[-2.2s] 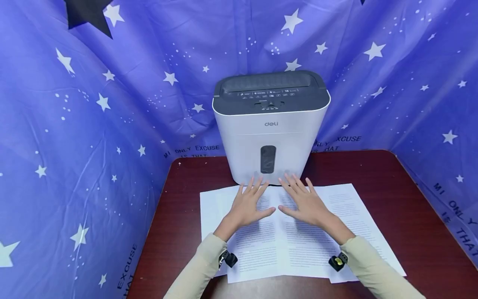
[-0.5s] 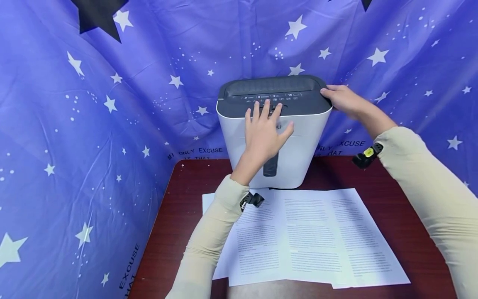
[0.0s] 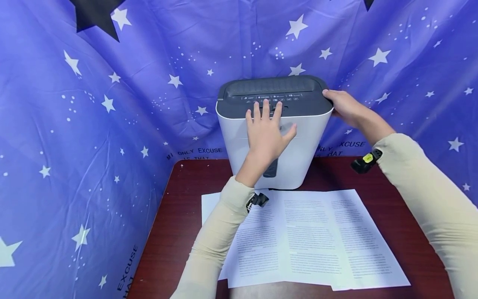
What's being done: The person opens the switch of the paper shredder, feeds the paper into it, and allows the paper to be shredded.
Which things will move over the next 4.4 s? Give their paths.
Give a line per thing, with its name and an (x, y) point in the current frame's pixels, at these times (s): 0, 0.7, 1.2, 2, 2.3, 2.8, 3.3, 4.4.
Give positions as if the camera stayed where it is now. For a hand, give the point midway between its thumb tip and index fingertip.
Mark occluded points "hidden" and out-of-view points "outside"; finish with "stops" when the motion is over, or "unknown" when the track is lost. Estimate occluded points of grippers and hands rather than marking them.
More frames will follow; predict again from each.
left hand: (295, 113) (292, 117) (292, 117) (290, 116) (290, 117) (291, 117) (291, 116) (285, 166)
right hand: (327, 90) (327, 90) (325, 91) (327, 91) (328, 89) (328, 89) (328, 90) (340, 131)

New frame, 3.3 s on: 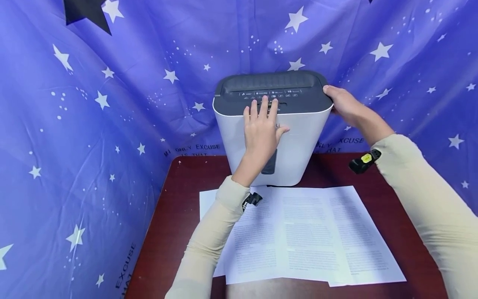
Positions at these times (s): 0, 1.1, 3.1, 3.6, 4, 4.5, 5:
left hand: (290, 113) (284, 164) (277, 212) (280, 213) (282, 223) (283, 223) (279, 220)
right hand: (328, 86) (339, 129) (343, 213) unknown

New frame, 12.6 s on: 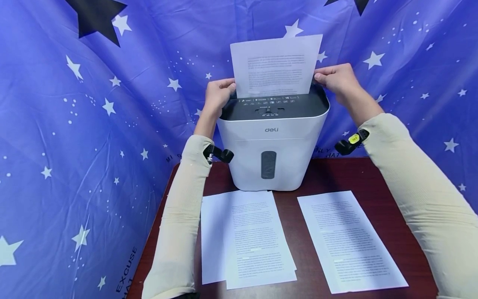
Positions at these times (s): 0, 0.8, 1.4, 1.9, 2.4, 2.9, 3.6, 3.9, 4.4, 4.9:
printed paper sheet: (274, 75) (273, 86) (273, 86) (273, 86) hidden hidden hidden hidden hidden hidden
left hand: (242, 81) (226, 90) (225, 95) stops
right hand: (318, 72) (329, 82) (326, 89) stops

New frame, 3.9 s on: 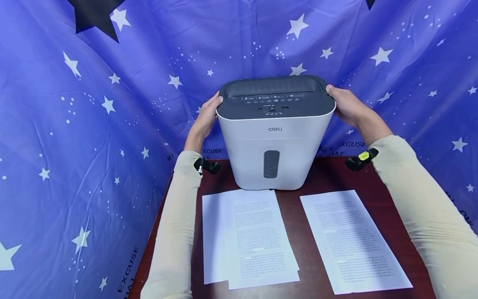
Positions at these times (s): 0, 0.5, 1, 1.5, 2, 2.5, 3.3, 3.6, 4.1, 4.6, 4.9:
left hand: (228, 92) (228, 92) (227, 95) (218, 134) (224, 186) (226, 205) (227, 214) (227, 216) (229, 219) (230, 223) (235, 227)
right hand: (327, 89) (329, 88) (330, 86) (337, 124) (324, 183) (299, 205) (294, 214) (293, 215) (290, 216) (288, 220) (287, 225)

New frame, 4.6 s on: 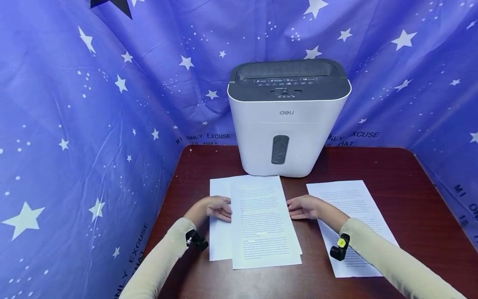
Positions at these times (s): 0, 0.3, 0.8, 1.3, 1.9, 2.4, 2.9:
printed paper sheet: (261, 218) (261, 218) (263, 220) (262, 219) (264, 197) (266, 152) (278, 88)
left hand: (237, 207) (241, 211) (243, 218) (239, 218) (239, 200) (237, 159) (236, 100)
right hand: (295, 207) (293, 212) (294, 212) (295, 213) (299, 187) (309, 148) (330, 88)

